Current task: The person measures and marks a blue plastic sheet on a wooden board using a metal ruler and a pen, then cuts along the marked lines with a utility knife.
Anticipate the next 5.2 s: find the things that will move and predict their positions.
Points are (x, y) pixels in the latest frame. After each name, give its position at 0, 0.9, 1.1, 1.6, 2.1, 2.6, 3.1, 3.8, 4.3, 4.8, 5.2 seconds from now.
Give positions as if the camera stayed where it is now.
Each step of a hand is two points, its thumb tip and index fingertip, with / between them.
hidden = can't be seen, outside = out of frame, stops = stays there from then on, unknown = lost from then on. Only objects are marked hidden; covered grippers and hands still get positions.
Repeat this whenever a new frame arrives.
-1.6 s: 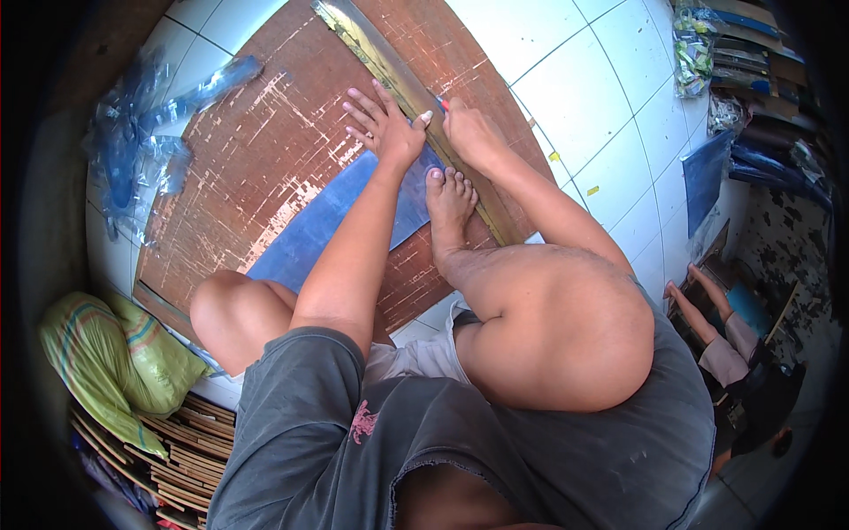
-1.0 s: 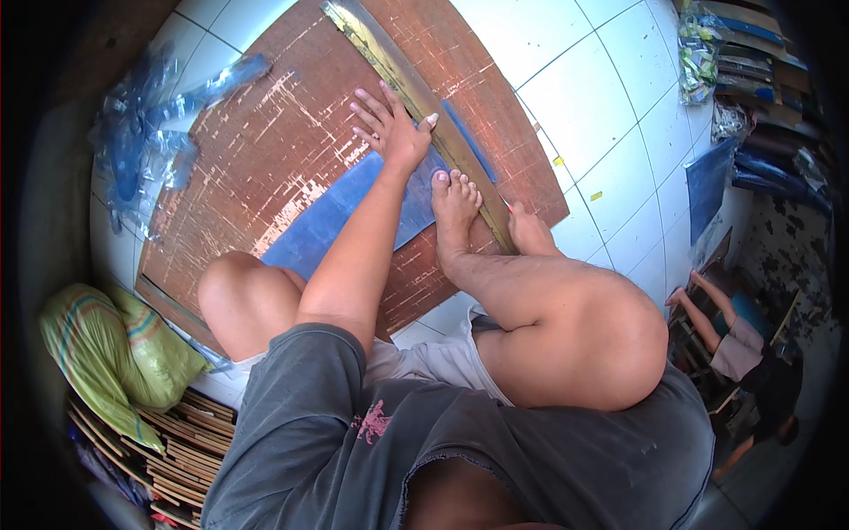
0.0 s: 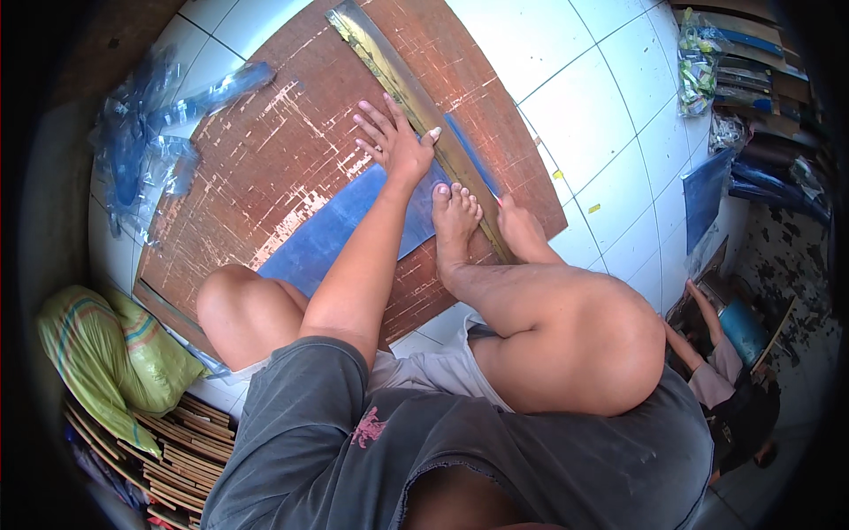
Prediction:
red utility knife: (497, 199) (449, 140) (502, 206) (448, 123) (442, 128) (522, 227) (440, 126) (575, 234) (438, 124) (469, 167) (496, 176)
left hand: (437, 129)/(383, 93) (423, 131)/(365, 97) unknown
right hand: (444, 186)/(456, 183) (458, 152)/(464, 152) (440, 185)/(454, 180) (456, 134)/(460, 134) (450, 137)/(454, 136) (445, 186)/(464, 176) (447, 131)/(453, 130) (510, 198)/(522, 190) (446, 135)/(446, 131) (478, 178)/(479, 173) (499, 182)/(503, 184)

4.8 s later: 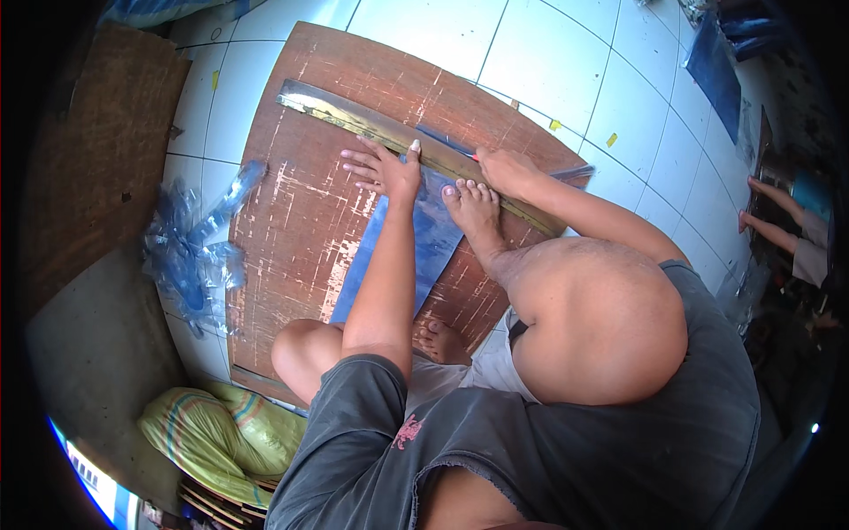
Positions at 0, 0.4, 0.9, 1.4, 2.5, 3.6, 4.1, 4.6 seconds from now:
red utility knife: (474, 156) (500, 153) (491, 101) (528, 187) (531, 130) (526, 135) stops
long brass-colored straightedge: (417, 146) (417, 147) (422, 145) (435, 144) (449, 101) (431, 103) stops
translucent blue plastic strip: (448, 142) (448, 142) (485, 110) (540, 81) stops
left hand: (420, 141)/(356, 135) (419, 138)/(356, 135) (418, 137)/(356, 133) (423, 130)/(361, 122) (439, 148)/(370, 123) unknown
right hand: (487, 162)/(488, 157) (507, 158)/(514, 158) (491, 109)/(491, 95) (511, 190)/(521, 185) (530, 133)/(541, 125) (577, 178)/(577, 169) (452, 150)/(458, 141) (454, 145)/(458, 139)

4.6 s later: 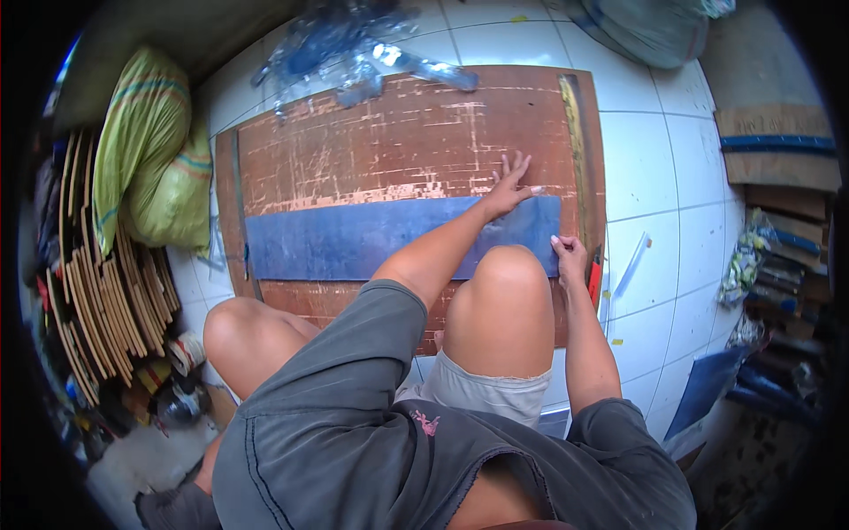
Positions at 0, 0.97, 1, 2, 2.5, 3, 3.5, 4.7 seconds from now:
blue and white pen: (247, 260) (247, 260) (247, 260) (247, 260) (243, 243) (241, 239) (240, 239) hidden
left hand: (540, 195)/(529, 154) (474, 232)/(458, 187) (474, 233)/(459, 188) (233, 191)/(227, 193) (253, 241)/(245, 238) (247, 231)/(243, 231) (253, 229)/(250, 232) unknown
right hand: (553, 236)/(557, 237) (556, 237)/(563, 238) (556, 237)/(564, 237) (579, 236)/(573, 237) (584, 224)/(585, 232) (584, 170)/(585, 175) (580, 174)/(580, 179) (533, 175)/(525, 178)

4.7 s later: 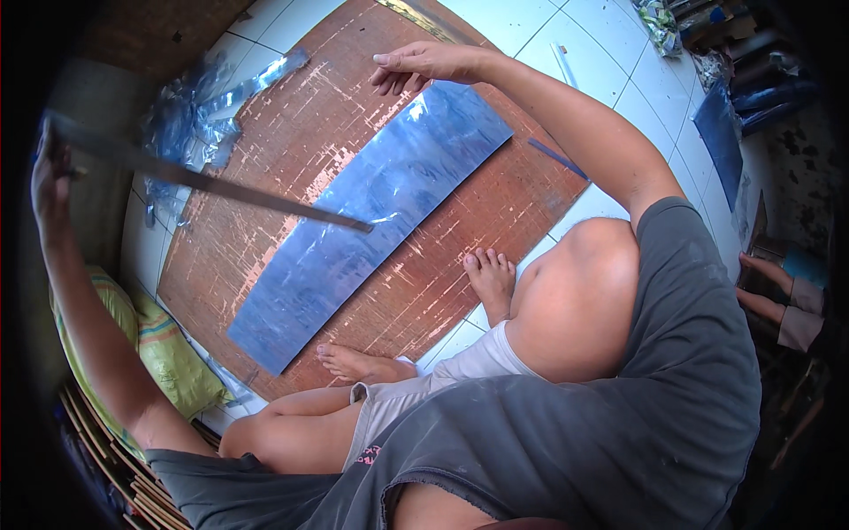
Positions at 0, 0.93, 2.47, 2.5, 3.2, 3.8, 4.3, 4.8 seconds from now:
flexible steel ruler: hidden (504, 143) (515, 158) (517, 158) (523, 167) (510, 151) (480, 117) (476, 115)
blue and white pen: hidden (403, 87) (425, 74) (427, 73) (459, 102) (516, 96) (512, 111) (505, 107)
right hand: (390, 55)/(393, 74) (578, 218)/(577, 237) (570, 169)/(574, 170) (564, 162)/(568, 163) (455, 118)/(461, 124) (509, 89)/(515, 91) (489, 99)/(493, 98) (482, 100)/(487, 107)

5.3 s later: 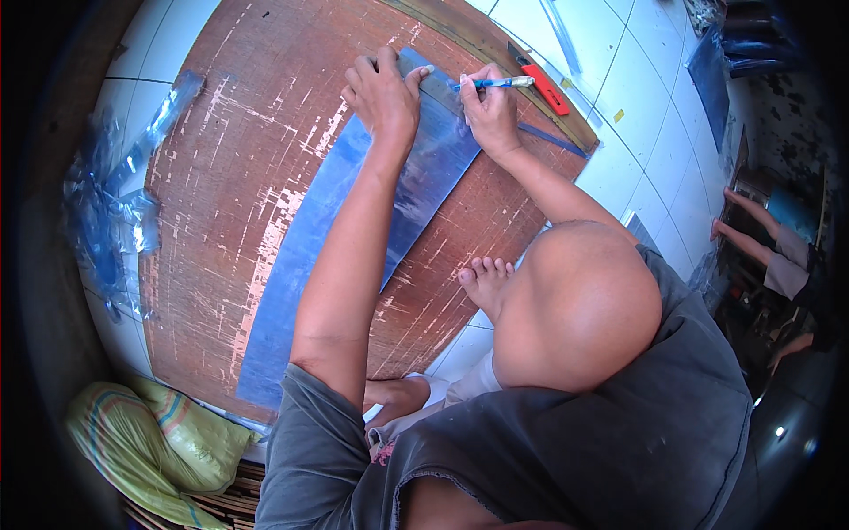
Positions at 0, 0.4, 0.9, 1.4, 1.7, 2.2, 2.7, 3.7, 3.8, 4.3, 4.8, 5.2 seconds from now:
flexible steel ruler: (446, 94) (446, 95) (445, 95) (447, 95) (446, 95) (487, 127) (495, 139) (532, 288) (509, 301) (356, 254) (366, 302) (368, 307)
blue and white pen: (495, 83) (497, 84) (493, 85) (497, 80) (494, 80) (532, 102) (519, 167) (489, 226) (451, 241) (380, 317) (385, 343) (383, 339)
left hand: (424, 65)/(396, 52) (423, 65)/(395, 54) (423, 64)/(395, 53) (423, 65)/(395, 53) (423, 64)/(395, 54) (423, 62)/(392, 52) (254, 147)/(250, 142) (275, 260)/(269, 258) (276, 260)/(270, 259) (277, 264)/(270, 263) (270, 262)/(265, 263) (280, 264)/(270, 264)
right hand: (461, 76)/(470, 84) (461, 76)/(470, 85) (460, 76)/(469, 86) (462, 73)/(471, 83) (461, 73)/(470, 82) (498, 83)/(499, 86) (493, 154)/(507, 136) (418, 199)/(454, 169) (390, 221)/(427, 186) (353, 297)/(369, 279) (371, 324)/(377, 311) (370, 324)/(375, 310)

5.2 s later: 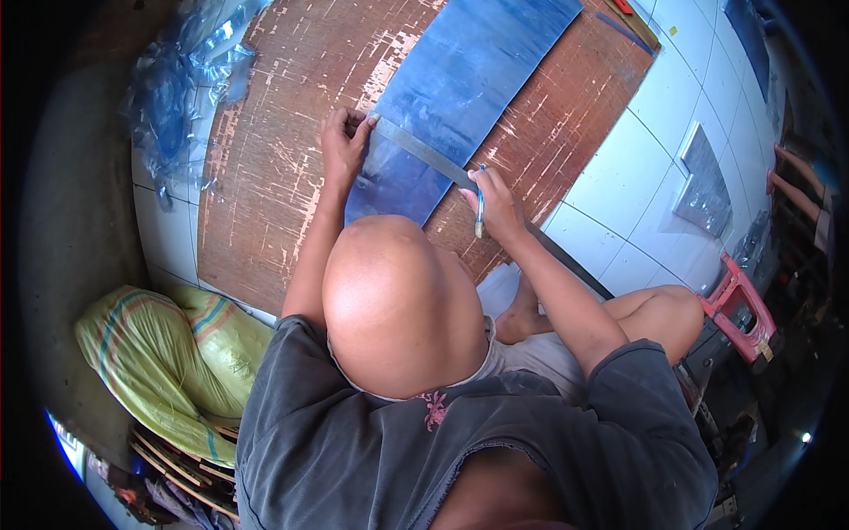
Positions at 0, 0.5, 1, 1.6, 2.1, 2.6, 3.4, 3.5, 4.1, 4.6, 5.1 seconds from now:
flexible steel ruler: (460, 178) (458, 173) (492, 196) (492, 195) (493, 194) (494, 197) (505, 197) (506, 197) (483, 149) (610, 32) (308, 40)
blue and white pen: (479, 205) (482, 201) (453, 164) (450, 161) (450, 159) (448, 160) (460, 156) (467, 158) (513, 194) outside (355, 15)
left hand: (377, 117)/(364, 120) (374, 118)/(364, 124) (377, 117)/(363, 127) (376, 118)/(363, 127) (377, 118)/(363, 126) (375, 119)/(361, 127) (380, 116)/(367, 122) (382, 115)/(369, 121) (376, 108)/(366, 116) (375, 109)/(368, 117) (354, 113)/(356, 109)
right hand: (465, 188)/(472, 172) (466, 184)/(475, 167) (424, 143)/(435, 140) (423, 141)/(434, 138) (424, 139)/(434, 137) (422, 141)/(433, 139) (433, 139)/(443, 138) (437, 139)/(448, 139) (494, 172)/(504, 154) outside (326, 24)/(312, 14)

